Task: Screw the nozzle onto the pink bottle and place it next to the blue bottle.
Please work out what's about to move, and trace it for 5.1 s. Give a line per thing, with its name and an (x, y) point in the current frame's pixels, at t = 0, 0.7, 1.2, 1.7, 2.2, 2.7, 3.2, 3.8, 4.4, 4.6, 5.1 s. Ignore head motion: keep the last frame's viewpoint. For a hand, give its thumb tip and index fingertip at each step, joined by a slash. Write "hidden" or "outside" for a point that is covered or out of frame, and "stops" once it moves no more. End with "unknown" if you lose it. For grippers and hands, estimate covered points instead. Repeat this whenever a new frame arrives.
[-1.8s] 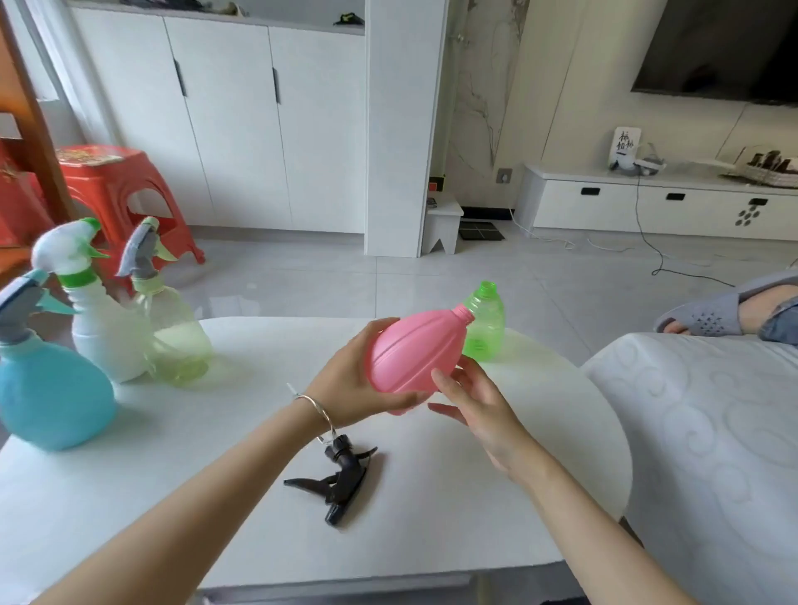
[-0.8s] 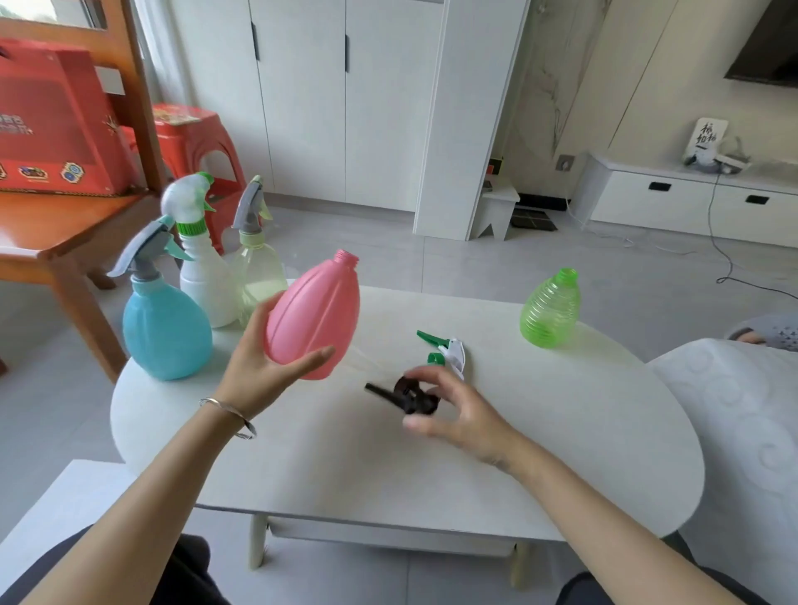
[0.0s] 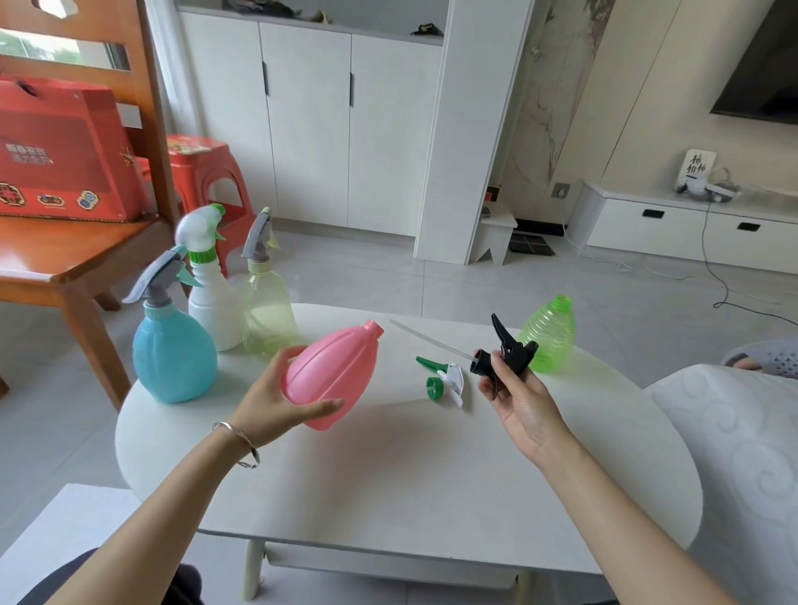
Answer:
pink bottle: (332, 373) (371, 398) (382, 395) (394, 376) (386, 396) (352, 374) (267, 356) (243, 364) (232, 375) stops
black spray nozzle: (509, 355) (465, 346) (470, 346) (478, 342) (470, 335) (440, 315) (323, 265) (255, 285) (232, 298) (238, 297) (227, 296)
left hand: (338, 406)/(316, 346) (350, 393)/(357, 375) (354, 371)/(375, 372) (367, 389)/(375, 360) (367, 386)/(380, 386) (337, 380)/(340, 351) (219, 344)/(282, 352) (147, 344)/(112, 321) (176, 359)/(145, 329) (176, 359)/(144, 329) (157, 339)/(111, 306)
right hand: (491, 356)/(492, 349) (438, 388)/(439, 358) (438, 374)/(441, 362) (453, 362)/(450, 353) (443, 361)/(433, 345) (409, 338)/(406, 335) (242, 386)/(275, 318) (211, 394)/(255, 327) (199, 403)/(243, 338) (205, 400)/(248, 334) (220, 391)/(265, 327)

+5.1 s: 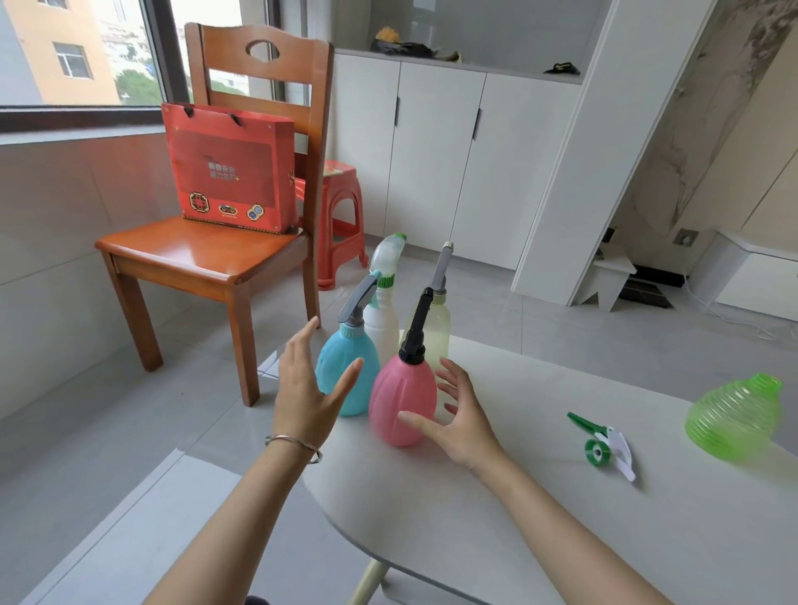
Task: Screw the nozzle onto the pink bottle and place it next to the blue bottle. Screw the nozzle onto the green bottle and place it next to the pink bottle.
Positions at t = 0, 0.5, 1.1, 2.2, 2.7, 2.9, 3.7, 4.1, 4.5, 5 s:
green ribbed bottle: (732, 419) (732, 419) (732, 419) (597, 388) (545, 391) (538, 385) (545, 410) (542, 420) (542, 424) (568, 430)
white and green spray nozzle: (612, 448) (612, 448) (612, 448) (612, 448) (613, 441) (599, 436) (716, 381) (760, 378) (737, 382) (675, 390)
left hand: (360, 359)/(317, 320) (556, 401)/(531, 338) (709, 429)/(667, 377) (616, 430)/(579, 367) (565, 434)/(526, 367) (559, 427)/(520, 362) (556, 450)/(535, 384) (552, 459)/(525, 390) (552, 462)/(529, 392) (562, 396)/(548, 417)
right hand: (399, 417)/(437, 358) (610, 413)/(643, 364) (775, 428)/(783, 419) (670, 437)/(660, 425) (598, 427)/(624, 462) (587, 428)/(619, 452) (687, 404)/(695, 392) (721, 392)/(728, 375) (701, 397)/(710, 380) (644, 423)/(635, 409)

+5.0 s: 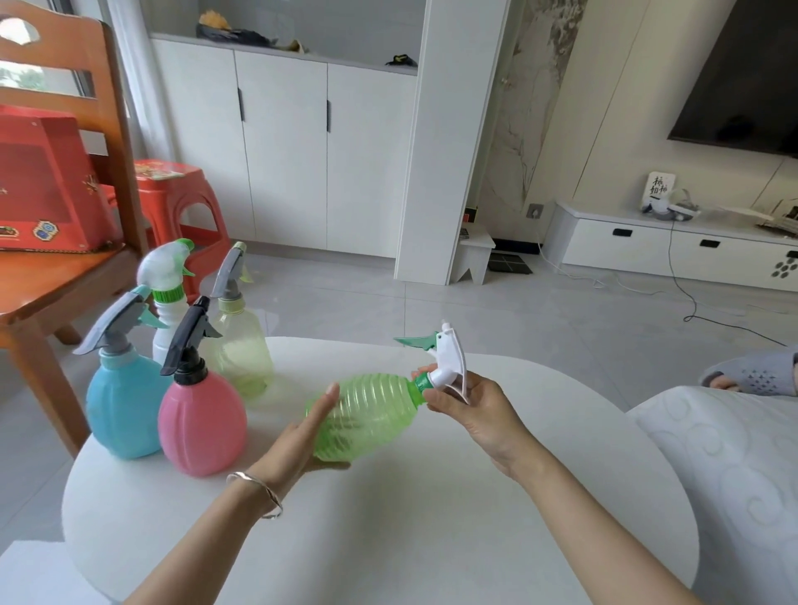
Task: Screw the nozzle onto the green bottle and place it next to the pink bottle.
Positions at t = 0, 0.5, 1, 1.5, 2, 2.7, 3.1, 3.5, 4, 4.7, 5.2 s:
green ribbed bottle: (364, 415) (375, 427) (381, 413) (371, 407) (366, 402) (366, 415) (375, 396) (376, 405) (378, 405) (369, 425) (93, 335)
white and green spray nozzle: (445, 357) (440, 343) (452, 338) (452, 361) (447, 366) (443, 358) (457, 366) (452, 356) (454, 347) (412, 331) (81, 167)
left hand: (343, 386)/(357, 406) (347, 394)/(384, 452) (347, 387)/(383, 426) (361, 396)/(340, 356) (354, 403)/(329, 358) (341, 387)/(347, 370) (369, 429)/(351, 368) (364, 407)/(359, 389) (380, 428)/(354, 392) (388, 456)/(373, 387) (169, 392)/(94, 280)
right hand: (421, 394)/(418, 381) (434, 378)/(419, 362) (442, 368)/(429, 355) (428, 382)/(426, 372) (429, 384)/(420, 379) (423, 385)/(420, 378) (432, 374)/(425, 380) (433, 363)/(430, 363) (431, 362)/(428, 363) (402, 357)/(388, 344) (136, 250)/(122, 217)

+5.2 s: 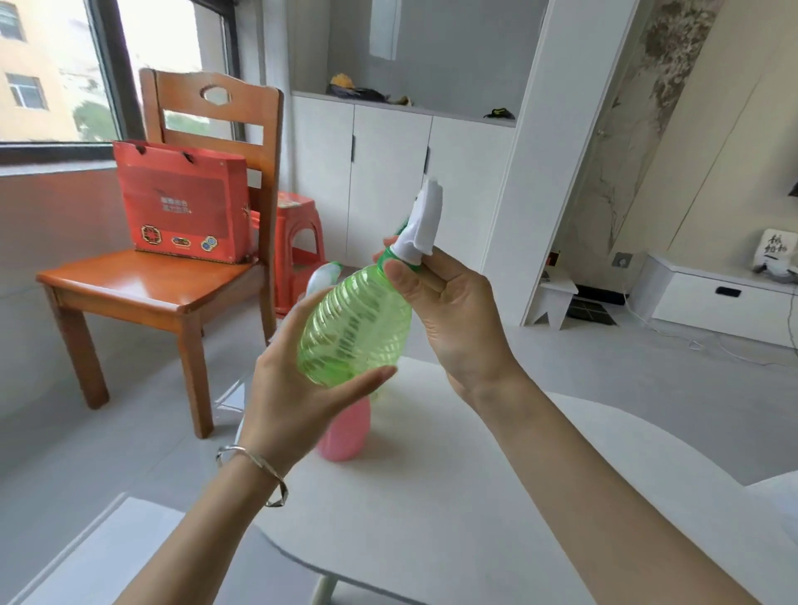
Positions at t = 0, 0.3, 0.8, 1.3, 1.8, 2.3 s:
green ribbed bottle: (355, 327) (249, 336) (238, 400) (272, 452) (283, 446) (283, 447)
white and green spray nozzle: (419, 223) (235, 216) (230, 309) (273, 376) (285, 372) (256, 379)
left hand: (394, 375)/(345, 289) (276, 364)/(248, 304) (226, 408)/(234, 363) (264, 454)/(269, 415) (276, 444)/(275, 414) (268, 438)/(260, 410)
right hand: (385, 272)/(383, 249) (266, 306)/(270, 270) (247, 426)/(274, 365) (273, 472)/(302, 417) (283, 466)/(309, 415) (302, 357)/(319, 312)

